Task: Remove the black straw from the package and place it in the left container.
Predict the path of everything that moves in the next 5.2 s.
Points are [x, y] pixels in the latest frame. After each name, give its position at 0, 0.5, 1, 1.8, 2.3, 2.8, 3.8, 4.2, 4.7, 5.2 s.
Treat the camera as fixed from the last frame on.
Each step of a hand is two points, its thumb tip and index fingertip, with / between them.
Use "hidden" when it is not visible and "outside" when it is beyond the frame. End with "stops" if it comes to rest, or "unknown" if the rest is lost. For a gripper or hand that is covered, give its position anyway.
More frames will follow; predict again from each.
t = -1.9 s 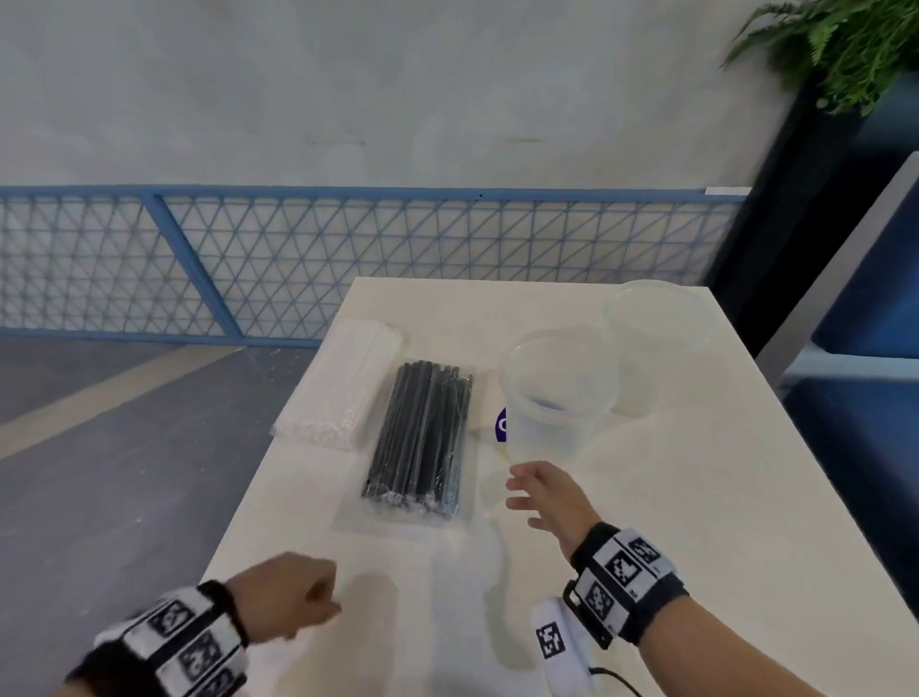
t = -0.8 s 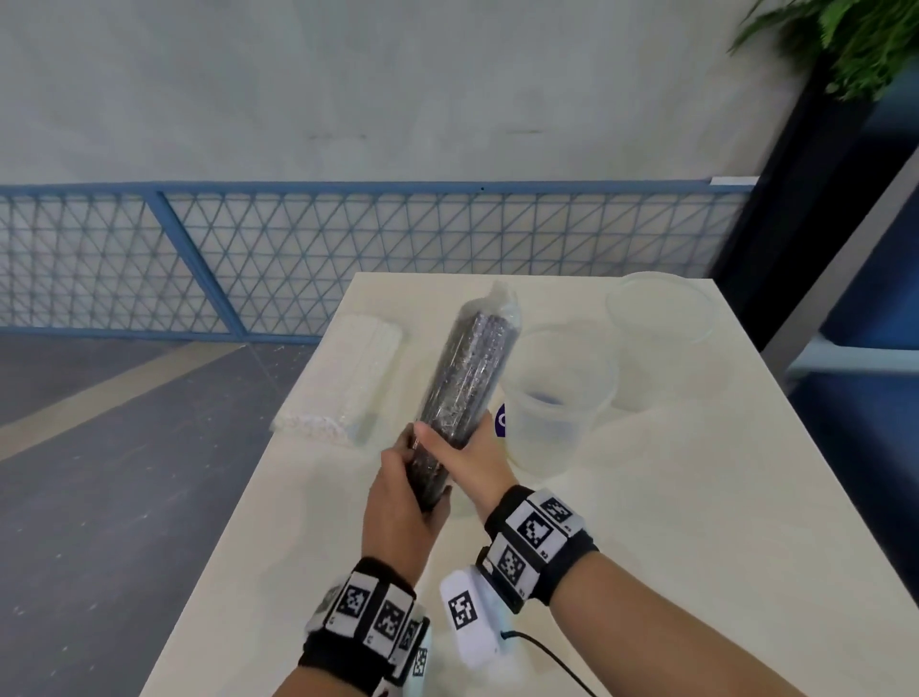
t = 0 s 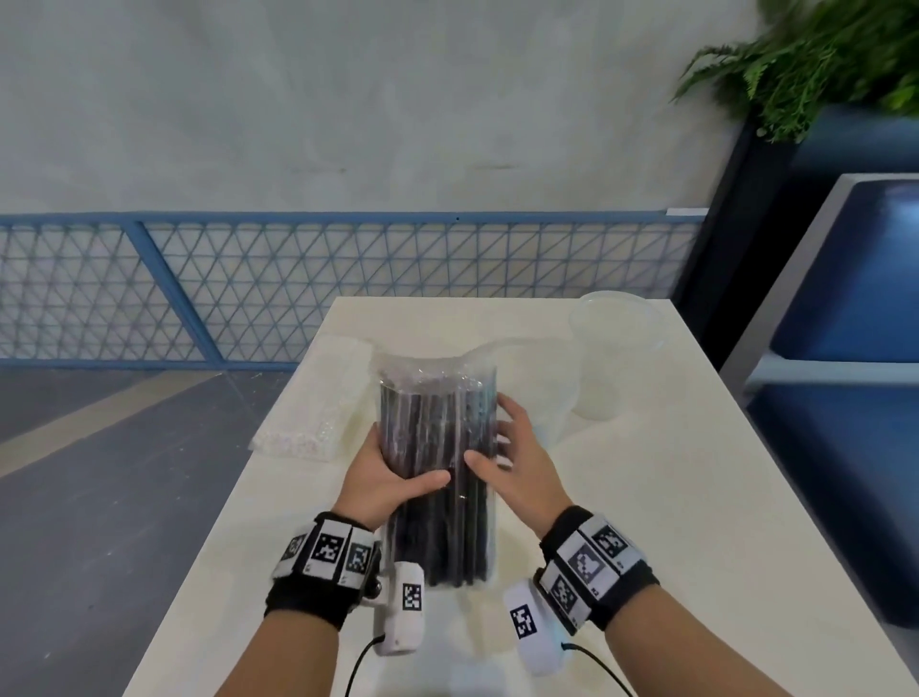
clear plastic bag for black straws: [438, 467] [437, 457] [443, 461] [448, 454] [441, 451] [441, 453] [454, 447] [457, 444] [466, 438] [457, 448]
bunch of wrapped black straws: hidden hidden hidden hidden hidden hidden [498, 377] [510, 381] [518, 375] [510, 366]
left hand: [452, 480]/[415, 422] [446, 486]/[409, 421] [462, 489]/[418, 422] [456, 498]/[424, 425] [446, 497]/[419, 426] [459, 495]/[432, 429] [450, 496]/[430, 431] [465, 494]/[445, 407] [477, 481]/[451, 405] [463, 482]/[444, 408]
right hand: [464, 452]/[490, 394] [499, 407]/[508, 400] [525, 390]/[524, 386] [520, 351]/[517, 343] [485, 434]/[468, 385] [472, 430]/[475, 403] [519, 361]/[542, 333] [482, 373]/[523, 361] [498, 369]/[521, 360] [505, 359]/[508, 341]

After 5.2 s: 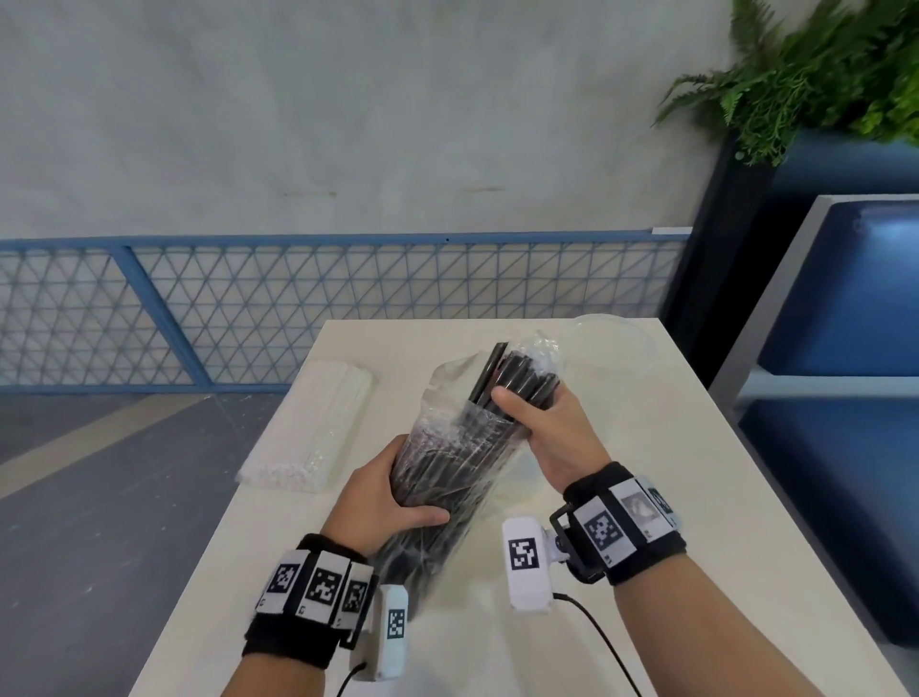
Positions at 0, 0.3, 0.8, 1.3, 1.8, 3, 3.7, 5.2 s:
clear plastic bag for black straws: [449, 479] [450, 484] [445, 490] [436, 482] [414, 467] [435, 472] [447, 485] [450, 507]
bunch of wrapped black straws: [500, 405] [500, 418] [500, 410] [521, 379] [563, 337] [540, 403] stops
left hand: [455, 517]/[435, 440] [468, 514]/[447, 448] [453, 508]/[438, 444] [436, 495]/[419, 446] [411, 456]/[392, 420] [447, 476]/[416, 422] [465, 502]/[452, 469] [469, 492]/[452, 422]
right hand: [495, 391]/[498, 371] [481, 403]/[489, 392] [479, 404]/[480, 378] [511, 328]/[521, 325] [564, 288]/[572, 288] [454, 384]/[448, 366] [428, 470]/[430, 436] [430, 445]/[455, 408]

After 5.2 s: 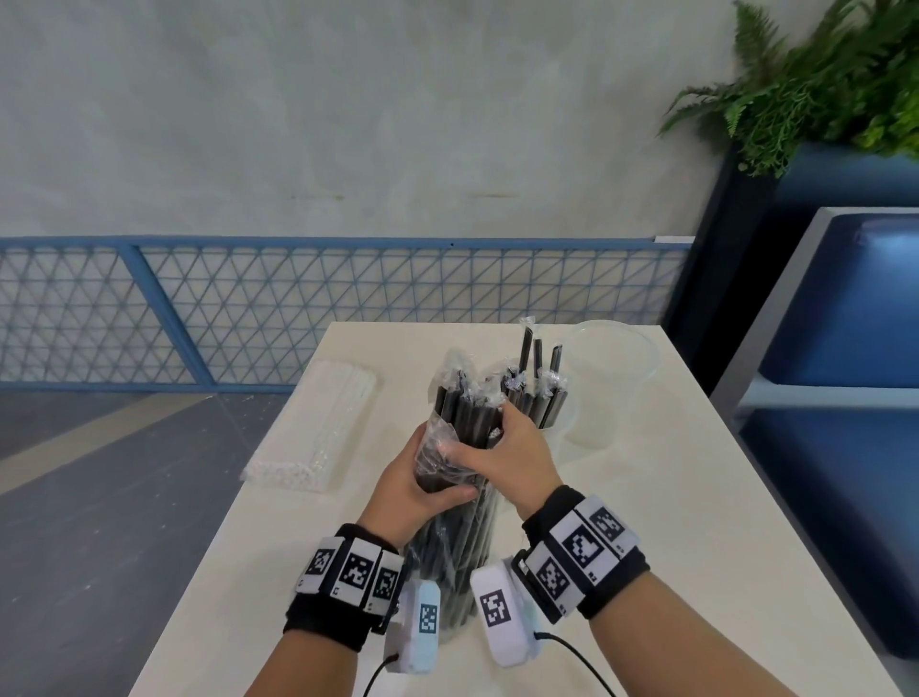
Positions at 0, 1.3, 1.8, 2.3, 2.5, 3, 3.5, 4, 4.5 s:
clear plastic bag for black straws: [454, 506] [454, 492] [458, 495] [409, 503] [406, 503] [433, 468] [434, 475] [437, 469] [439, 459]
bunch of wrapped black straws: [472, 431] [530, 377] [542, 356] [625, 314] [650, 310] [590, 294] [544, 379] [536, 389] [536, 389]
left hand: [473, 492]/[457, 422] [459, 482]/[451, 453] [459, 478]/[449, 455] [403, 473]/[396, 460] [399, 468]/[392, 454] [424, 444]/[419, 433] [428, 453]/[422, 439] [431, 454]/[426, 440] [429, 455]/[420, 433]
right hand: [436, 444]/[460, 409] [507, 358]/[513, 346] [485, 377]/[489, 373] [552, 319]/[556, 318] [570, 312]/[574, 311] [527, 319]/[540, 317] [512, 340]/[554, 309] [502, 368]/[511, 346] [506, 356]/[518, 326]

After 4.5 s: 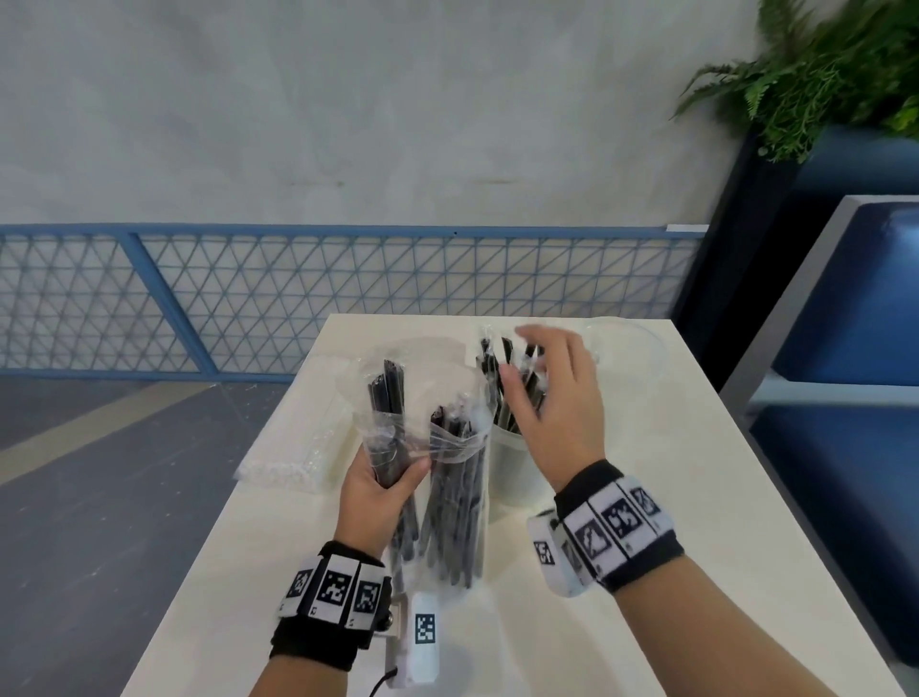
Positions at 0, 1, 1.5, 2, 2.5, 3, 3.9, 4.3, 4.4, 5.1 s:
clear plastic bag for black straws: [434, 467] [430, 490] [438, 495] [440, 497] [440, 493] [443, 496] [418, 483] [424, 479] [426, 478] [423, 471]
bunch of wrapped black straws: hidden hidden [463, 495] [468, 487] [479, 465] [494, 442] [584, 360] [574, 322] [555, 340] [526, 370]
left hand: [424, 463]/[414, 439] [447, 499]/[426, 457] [461, 506]/[435, 454] [459, 507]/[443, 467] [463, 507]/[449, 467] [457, 513]/[444, 481] [433, 489]/[414, 474] [438, 477]/[419, 466] [442, 478]/[424, 464] [442, 475]/[424, 460]
right hand: [504, 363]/[518, 330] [449, 442]/[450, 408] [430, 476]/[450, 431] [427, 478]/[451, 431] [462, 420]/[472, 402] [470, 410]/[482, 385] [549, 337]/[554, 336] [533, 317]/[556, 307] [518, 332]/[538, 320] [495, 351]/[529, 331]

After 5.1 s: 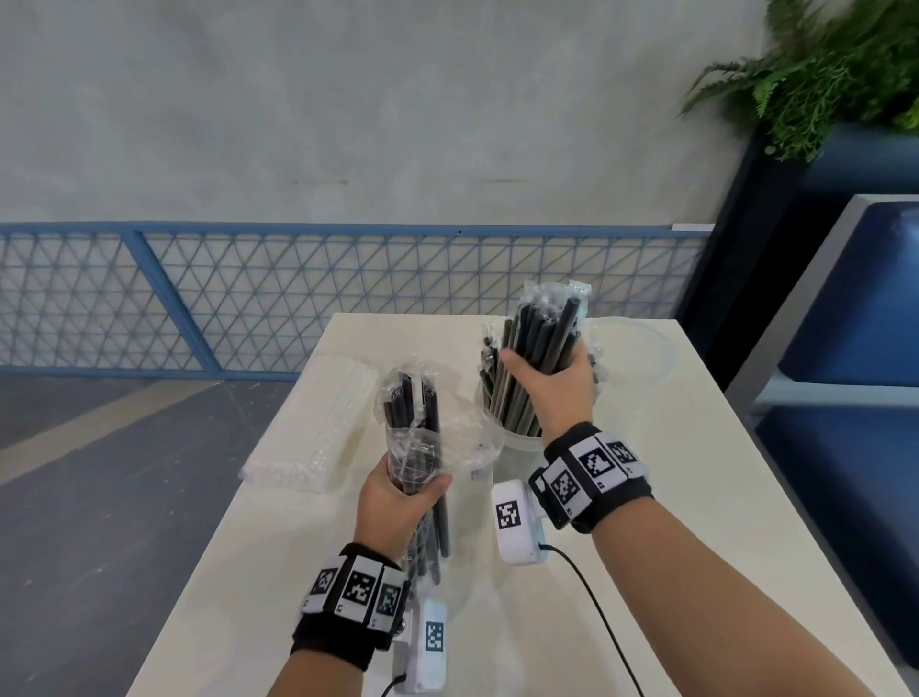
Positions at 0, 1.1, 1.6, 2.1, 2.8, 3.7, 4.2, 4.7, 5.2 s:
clear plastic bag for black straws: [429, 471] [436, 473] [436, 470] [455, 492] [463, 483] [439, 489] [437, 484] [441, 481] [431, 474]
bunch of wrapped black straws: [534, 371] [529, 395] hidden hidden hidden hidden hidden hidden hidden
bunch of wrapped black straws: [416, 467] [421, 469] [434, 464] [470, 470] [505, 425] [569, 307] [532, 356] [519, 375] hidden
left hand: [449, 475]/[430, 460] [452, 481]/[436, 467] [462, 492]/[450, 468] [479, 508]/[482, 467] [485, 510]/[469, 486] [449, 484]/[439, 498] [440, 474]/[446, 493] [441, 474]/[444, 487] [427, 456]/[435, 476]
right hand: [502, 351]/[536, 332] [516, 391]/[530, 349] [451, 451]/[451, 431] [438, 472]/[457, 456] [473, 422]/[477, 405] [533, 302]/[548, 287] [501, 360]/[514, 344] [493, 315]/[531, 247] [502, 382]/[500, 350]

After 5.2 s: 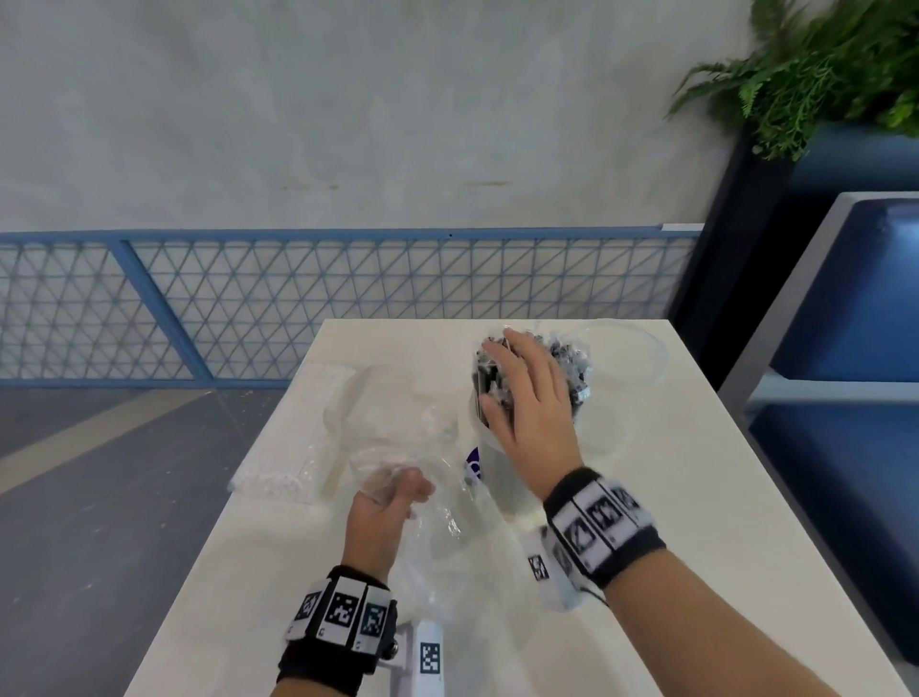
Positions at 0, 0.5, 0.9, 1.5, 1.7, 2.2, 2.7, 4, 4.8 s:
clear plastic bag for black straws: [421, 484] [467, 520] [551, 575] [574, 574] [569, 589] [575, 593] [549, 582] stops
left hand: [418, 465]/[426, 485] [418, 490]/[391, 481] [481, 515]/[459, 540] [478, 521]/[480, 537] [535, 580]/[523, 509] [547, 664]/[517, 531] [513, 485]/[434, 388] [516, 376]/[475, 272] unknown
right hand: [492, 388]/[490, 355] [558, 540]/[552, 529] [630, 557]/[610, 546] [588, 580]/[608, 509] [572, 604]/[602, 536] [597, 644]/[621, 544] [577, 490]/[611, 417] [503, 338]/[532, 282] unknown

